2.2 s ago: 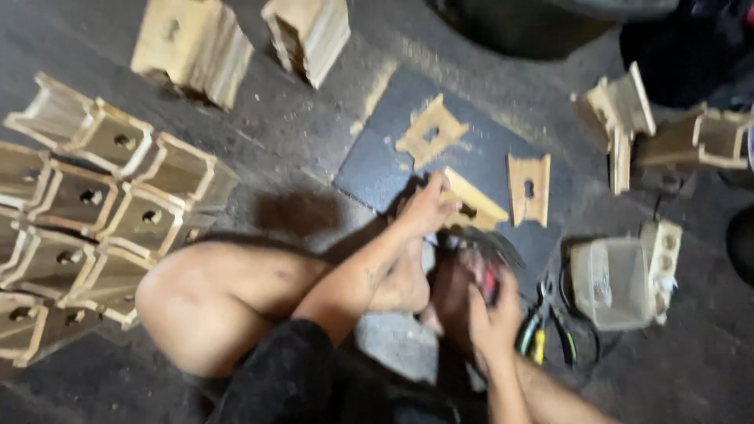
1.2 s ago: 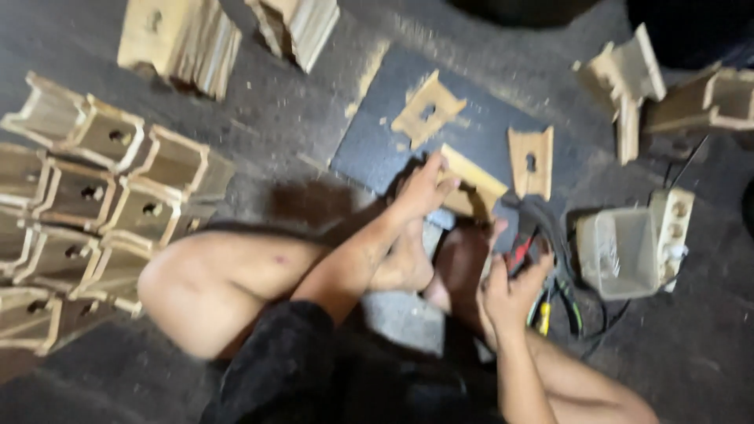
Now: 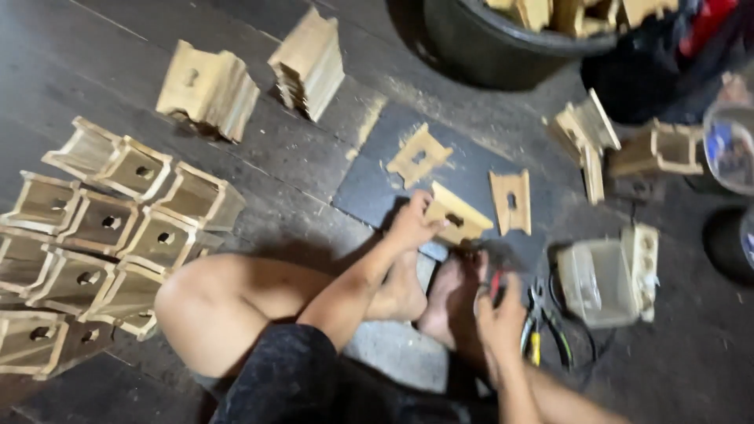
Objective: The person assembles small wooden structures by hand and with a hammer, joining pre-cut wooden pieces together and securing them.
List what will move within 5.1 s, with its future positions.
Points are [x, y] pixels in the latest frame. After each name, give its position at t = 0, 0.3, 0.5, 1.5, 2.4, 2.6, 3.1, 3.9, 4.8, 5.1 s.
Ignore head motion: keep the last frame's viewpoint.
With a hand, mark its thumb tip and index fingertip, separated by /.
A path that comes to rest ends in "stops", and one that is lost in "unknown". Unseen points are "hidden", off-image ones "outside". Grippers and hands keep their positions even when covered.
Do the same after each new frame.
claw hammer with red and black handle: [498, 274] [536, 302] [527, 310] [540, 319] stops
assembled wooden box: [456, 217] [461, 235] [471, 239] outside outside [106, 384] [99, 360] hidden hidden hidden
plain wooden side panel: hidden hidden hidden hidden hidden hidden hidden hidden [305, 53] [335, 59]
plain wooden side panel: hidden hidden hidden hidden hidden hidden hidden hidden [298, 58] [323, 56]
left hand: [448, 228]/[431, 210] [443, 240]/[444, 215] [464, 275]/[487, 276] outside [121, 421]/outside [145, 381]/[93, 408] [149, 359]/[97, 371] [402, 130]/[385, 84] [304, 74]/[298, 36] [342, 98]/[335, 62]
right hand: [487, 303]/[505, 275] [525, 326]/[543, 300] [500, 327]/[548, 298] outside unknown

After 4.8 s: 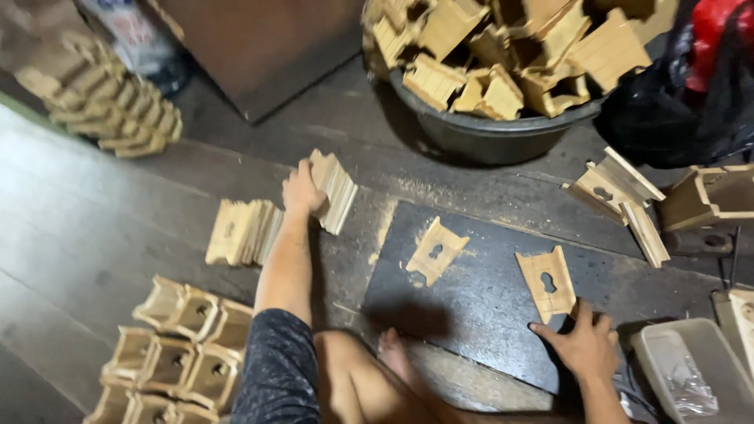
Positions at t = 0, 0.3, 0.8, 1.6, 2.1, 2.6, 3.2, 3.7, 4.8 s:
wooden panel with keyhole: [548, 283] [562, 269] [627, 302] [515, 295] [507, 301] [507, 309] stops
plain wooden side panel: [316, 179] [332, 182] [506, 287] [501, 272] stops
plain wooden side panel: [311, 184] [324, 184] [513, 302] [491, 315] [495, 327] [495, 332] hidden hidden hidden
left hand: [318, 195]/[309, 166] [347, 213]/[337, 185] [491, 317]/[506, 288] [481, 322]/[485, 299] [477, 337]/[475, 267] [497, 343]/[502, 305] [508, 349]/[513, 326] [512, 344]/[510, 322] [516, 349]/[509, 330]
right hand: [535, 324]/[585, 303] [550, 311]/[577, 314] [615, 349]/[626, 345] [534, 344]/[558, 313] [526, 344]/[548, 310] [528, 355]/[546, 311] [527, 361]/[537, 337] [529, 347]/[538, 347] [645, 367]/[644, 371]

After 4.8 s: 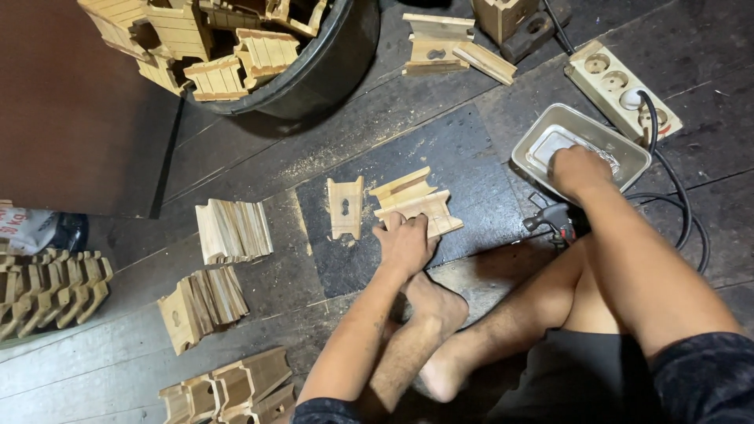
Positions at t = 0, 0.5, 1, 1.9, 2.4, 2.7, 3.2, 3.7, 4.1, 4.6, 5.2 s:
claw hammer with red and black handle: [557, 226] [557, 226] [557, 226] [557, 226] [557, 226] [540, 225] [573, 213] [533, 216] [474, 234] [470, 247] [473, 252]
wooden panel with keyhole: [421, 216] [421, 215] [421, 212] [421, 215] [421, 214] [425, 214] [423, 202] [433, 205] [429, 209] [428, 209] [434, 219]
left hand: [436, 240]/[424, 229] [436, 240]/[425, 226] [438, 237]/[427, 225] [434, 236]/[430, 226] [434, 241]/[428, 225] [439, 235]/[431, 219] [437, 221]/[436, 213] [442, 225]/[439, 208] [442, 232]/[436, 214] [441, 233]/[435, 217] [439, 237]/[437, 223]
right hand: [554, 172]/[559, 174] [567, 165]/[560, 159] [512, 182]/[511, 154] [453, 221]/[449, 217] [449, 226]/[446, 228] [523, 235]/[539, 216] [574, 245]/[590, 230] [530, 243]/[537, 231] [469, 257]/[476, 216] [467, 266]/[470, 227] [477, 267]/[479, 242]

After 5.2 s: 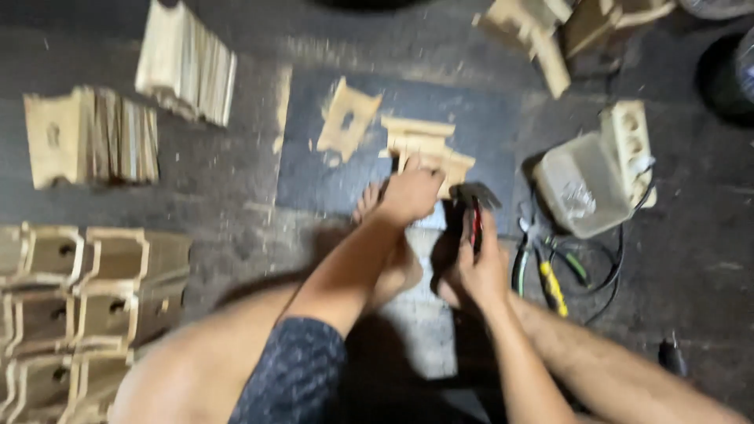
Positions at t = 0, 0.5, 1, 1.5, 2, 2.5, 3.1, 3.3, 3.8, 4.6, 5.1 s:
claw hammer with red and black handle: [476, 218] [487, 217] [489, 217] [492, 212] [479, 209] [473, 202] [487, 197] [479, 206] [544, 229] [533, 230] [533, 230]
wooden panel with keyhole: [438, 171] [440, 161] [436, 162] [438, 155] [439, 155] [439, 160] [439, 153] [434, 156] stops
left hand: [436, 190]/[438, 176] [438, 185]/[440, 168] [439, 189]/[439, 171] [437, 183]/[440, 169] [435, 181]/[439, 174] [440, 185]/[442, 169] [430, 181]/[438, 173] [434, 187]/[435, 170] [402, 187]/[406, 157] [399, 184]/[396, 179] [397, 188]/[403, 176]
right hand: [473, 232]/[487, 211] [476, 230]/[493, 214] [477, 234]/[492, 220] [473, 231]/[493, 218] [462, 218]/[485, 193] [459, 226]/[477, 197] [466, 234]/[480, 204] [472, 237]/[484, 203] [533, 235]/[550, 213] [571, 184]/[569, 184] [593, 171]/[594, 169]

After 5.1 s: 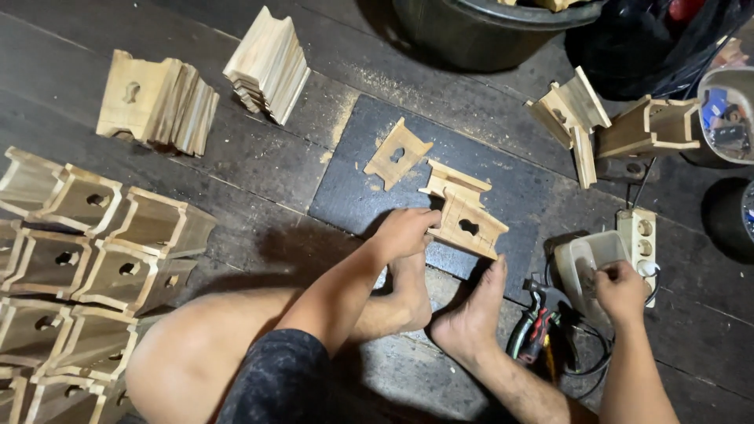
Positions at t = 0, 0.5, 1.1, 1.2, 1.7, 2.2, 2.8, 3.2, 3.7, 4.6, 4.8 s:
claw hammer with red and black handle: [540, 319] [540, 319] [540, 319] [540, 319] [540, 319] [543, 316] [534, 298] [478, 269] [484, 273] [487, 275] [496, 273]
small metal nail: hidden [474, 246] [440, 238] [440, 237] [438, 241] hidden hidden hidden [431, 235] hidden hidden
left hand: [428, 242]/[436, 233] [432, 243]/[429, 238] [435, 242]/[429, 237] [435, 242]/[429, 237] [436, 242]/[430, 236] [450, 243]/[449, 238] [451, 244]/[448, 239] [443, 241]/[443, 241] [437, 242]/[438, 232] [435, 238]/[421, 241] [434, 242]/[417, 244]
right hand: [600, 274]/[600, 273] [479, 247]/[481, 244] [455, 239]/[454, 236] [454, 239]/[454, 236] [452, 242]/[457, 234] [518, 329]/[553, 321] [514, 311]/[539, 290] [458, 286]/[481, 254] [465, 289]/[492, 259] [464, 284]/[491, 263] [468, 286]/[485, 282]

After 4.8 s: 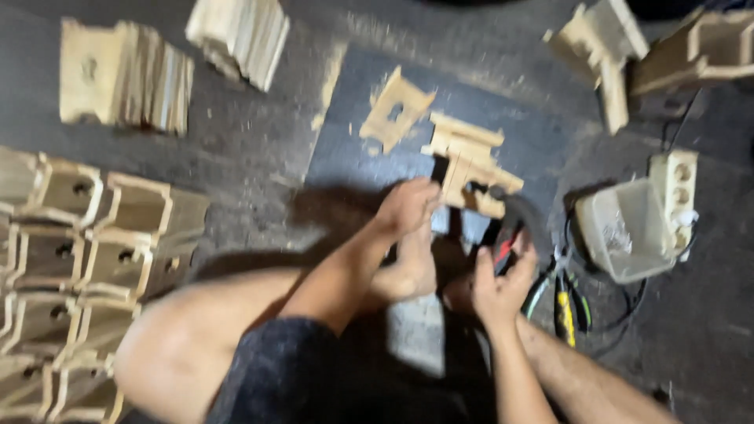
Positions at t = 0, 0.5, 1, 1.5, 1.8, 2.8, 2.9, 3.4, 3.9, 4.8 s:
claw hammer with red and black handle: [509, 240] [511, 244] [506, 254] [499, 246] [475, 239] [578, 256] [564, 264] [549, 285] [549, 285] hidden
left hand: [440, 209]/[423, 212] [443, 208]/[426, 212] [440, 209]/[423, 212] [445, 206]/[429, 210] [444, 206]/[429, 209] [465, 190]/[443, 170] [474, 187]/[451, 171] [480, 193]/[450, 167] [478, 190]/[459, 169] [474, 192]/[458, 186]
right hand: [478, 255]/[496, 251] [475, 256]/[489, 255] [477, 261]/[485, 262] [472, 262]/[488, 251] [469, 256]/[484, 240] [558, 274]/[586, 251] [557, 280]/[573, 258] [605, 240]/[605, 240] [623, 247]/[625, 236] [495, 224]/[509, 218]

